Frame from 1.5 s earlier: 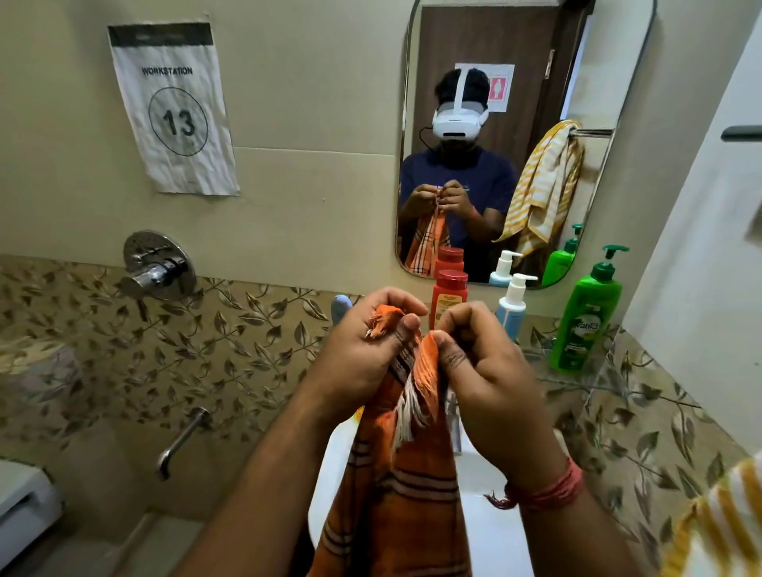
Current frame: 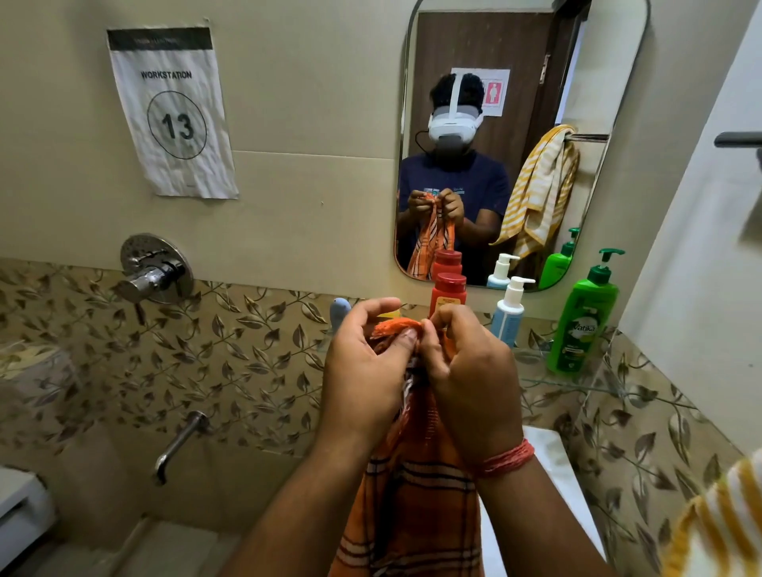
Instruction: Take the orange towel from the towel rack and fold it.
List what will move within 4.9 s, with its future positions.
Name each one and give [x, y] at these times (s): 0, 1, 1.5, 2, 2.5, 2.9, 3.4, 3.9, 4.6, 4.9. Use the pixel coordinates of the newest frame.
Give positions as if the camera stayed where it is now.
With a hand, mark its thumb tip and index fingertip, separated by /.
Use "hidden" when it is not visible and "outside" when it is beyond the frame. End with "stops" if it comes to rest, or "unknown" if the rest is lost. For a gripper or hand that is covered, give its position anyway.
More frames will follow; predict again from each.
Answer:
orange plaid towel: [411, 488] [373, 458] [374, 453] [360, 465] [345, 472] [400, 507] [420, 507] [408, 495] [365, 468] [362, 470]
left hand: [416, 326]/[402, 299] [344, 279]/[350, 246] [330, 282]/[332, 248] [311, 274]/[311, 246] [243, 256]/[236, 222] [428, 363]/[418, 346] [431, 379]/[426, 377] [382, 333]/[382, 329] [248, 309]/[240, 294] [239, 313]/[229, 297]
right hand: [424, 324]/[432, 326] [387, 379]/[379, 374] [401, 374]/[418, 335] [380, 419]/[383, 414] [403, 473]/[411, 473] [407, 377]/[417, 393] [437, 364]/[426, 383] [427, 392]/[422, 402] [500, 422]/[492, 427] [477, 452]/[484, 448]

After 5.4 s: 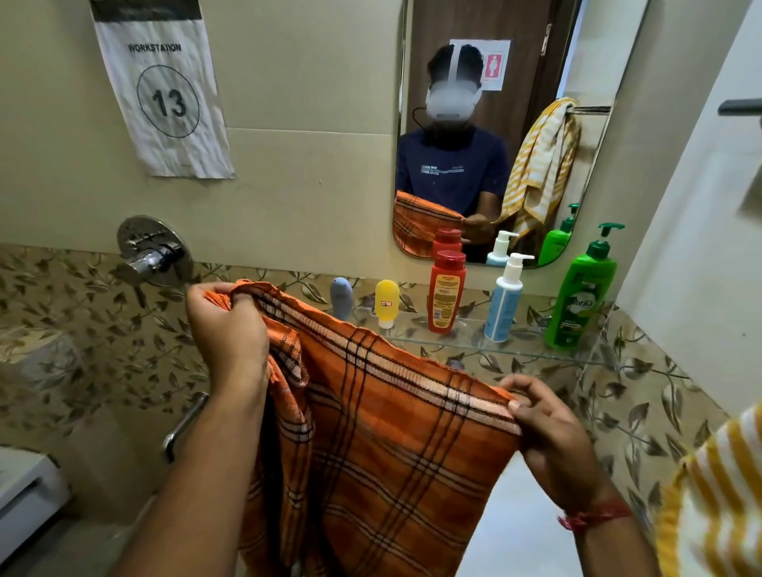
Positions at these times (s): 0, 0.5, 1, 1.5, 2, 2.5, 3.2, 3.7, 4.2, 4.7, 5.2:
orange plaid towel: [369, 443] [371, 442] [370, 447] [386, 447] [394, 457] [412, 483] [399, 480] [418, 482] [420, 488] [363, 449] [395, 448]
left hand: [237, 297]/[228, 282] [242, 300]/[232, 286] [240, 316]/[234, 297] [235, 317]/[228, 297] [288, 302]/[279, 296] [365, 283]/[389, 290] [413, 345]/[410, 339] [416, 346]/[434, 347] [416, 349]/[434, 352] [281, 271]/[296, 270] [267, 291]/[286, 290]
right hand: [503, 404]/[497, 390] [519, 392]/[506, 401] [502, 415]/[522, 434] [532, 399]/[547, 398] [572, 409]/[571, 403] [444, 388]/[422, 364] [437, 364]/[432, 368] [417, 347]/[423, 354] [423, 349]/[435, 358] [428, 459]/[433, 462] [531, 421]/[534, 407]

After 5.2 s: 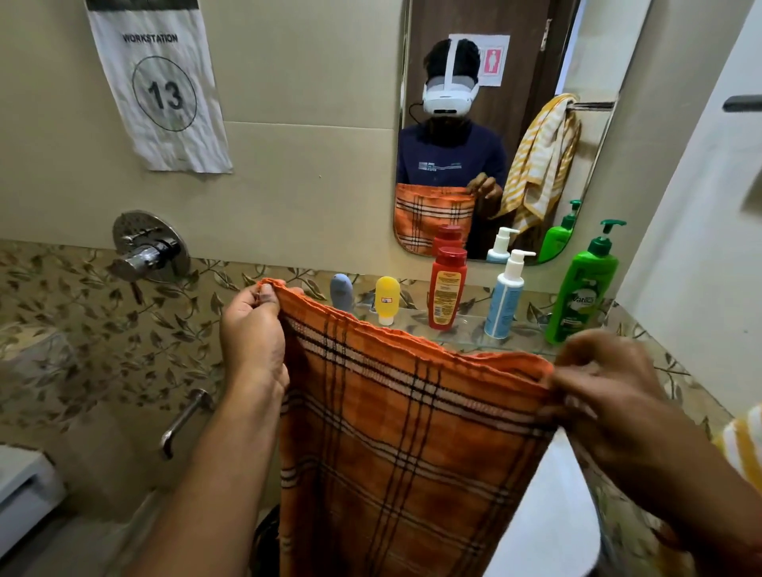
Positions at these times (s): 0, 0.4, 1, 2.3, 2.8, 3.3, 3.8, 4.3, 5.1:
orange plaid towel: [399, 446] [402, 448] [437, 438] [450, 457] [460, 450] [473, 455] [430, 459] [423, 444] [482, 414]
left hand: [268, 288]/[287, 286] [267, 293]/[286, 293] [278, 286]/[294, 286] [331, 298]/[362, 298] [328, 305]/[347, 297] [426, 322]/[452, 318] [405, 304]/[418, 314] [359, 300]/[372, 301] [447, 315]/[446, 298]
right hand: [536, 418]/[539, 404] [538, 411]/[555, 416] [612, 347]/[621, 334] [569, 352]/[572, 355] [671, 316]/[647, 287] [441, 328]/[457, 323] [414, 361]/[435, 348] [495, 398]/[489, 374] [547, 342]/[539, 279]

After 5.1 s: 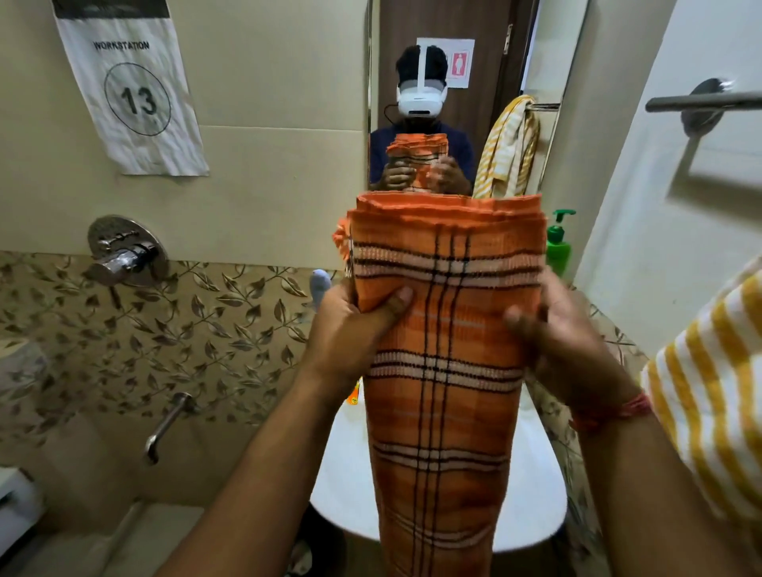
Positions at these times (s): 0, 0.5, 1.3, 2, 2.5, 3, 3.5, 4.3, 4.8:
orange plaid towel: [443, 375] [432, 339] [429, 444] [423, 378] [438, 353] [442, 306] [534, 259] outside [736, 224]
left hand: [410, 292]/[409, 278] [408, 303]/[409, 293] [398, 328]/[405, 321] [390, 288]/[383, 273] [417, 276]/[409, 252] [417, 210]/[412, 203] [512, 158]/[522, 126] outside outside/[745, 107]
right hand: [491, 308]/[488, 258] [464, 368]/[458, 320] [470, 371]/[466, 334] [506, 307]/[507, 285] [505, 293]/[536, 241] [505, 230]/[540, 189] [606, 147]/[589, 132] outside [693, 112]/outside

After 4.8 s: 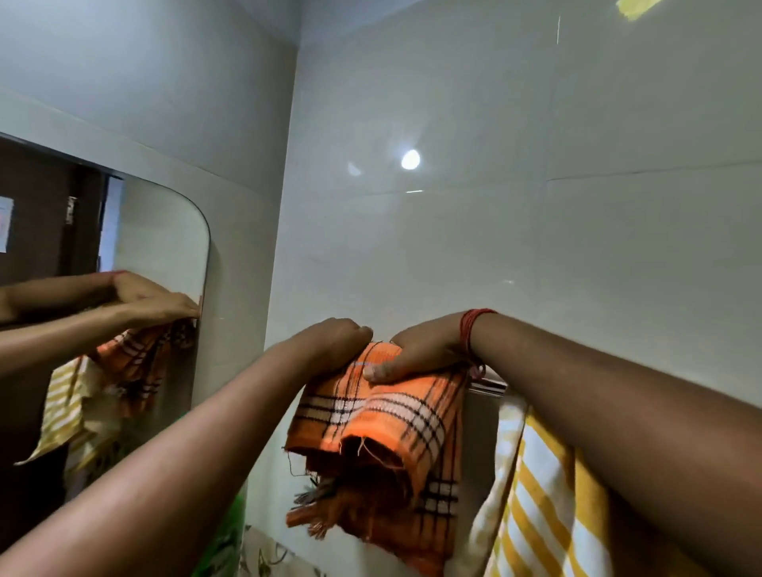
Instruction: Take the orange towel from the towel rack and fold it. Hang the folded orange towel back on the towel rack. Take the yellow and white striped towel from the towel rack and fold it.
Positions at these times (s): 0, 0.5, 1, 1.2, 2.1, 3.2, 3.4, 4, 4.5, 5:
orange plaid towel: [381, 440] [377, 442] [375, 433] [343, 416] stops
yellow and white striped towel: [554, 506] [554, 506] [554, 506] outside outside outside outside outside hidden outside
left hand: [366, 329]/[357, 352] [364, 319]/[361, 353] [378, 351]/[374, 325] [511, 436]/[510, 400] [594, 525]/[590, 494] outside outside unknown
right hand: [360, 384]/[387, 380] [354, 389]/[375, 370] [433, 392]/[448, 357] [595, 419]/[606, 403] outside unknown

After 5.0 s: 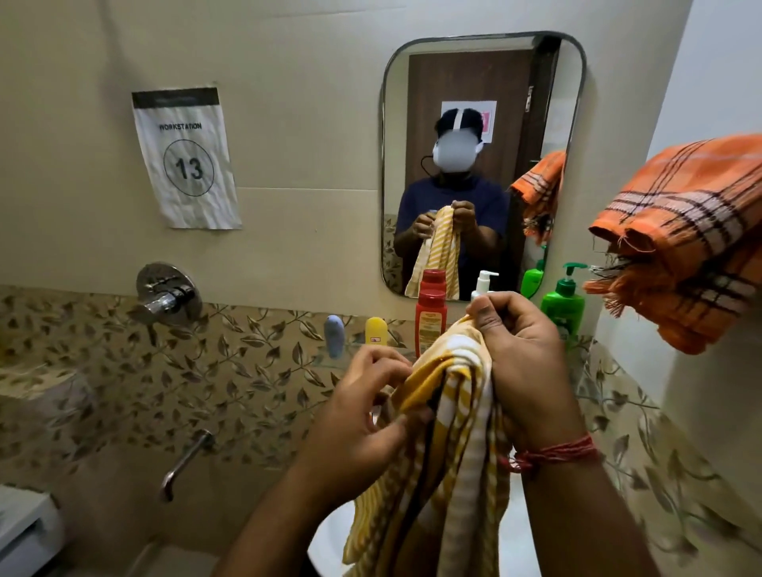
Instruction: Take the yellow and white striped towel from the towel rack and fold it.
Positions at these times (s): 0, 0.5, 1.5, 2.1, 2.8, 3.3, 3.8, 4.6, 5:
yellow and white striped towel: [441, 452] [404, 449] [396, 449] [401, 414] [401, 427] [412, 445] [413, 428] [384, 417] [384, 418]
left hand: [434, 409]/[427, 384] [421, 319]/[405, 316] [410, 308]/[398, 322] [362, 273]/[366, 293] [386, 288]/[389, 310] [432, 347]/[438, 308] [404, 319]/[399, 319] [397, 287]/[394, 305] [344, 262]/[345, 281]
right hand: [477, 298]/[468, 304] [386, 352]/[382, 341] [423, 322]/[410, 319] [422, 330]/[421, 339] [436, 345]/[431, 351] [403, 315]/[397, 330] [425, 339]/[422, 357] [434, 306]/[415, 306] [410, 354]/[411, 362]

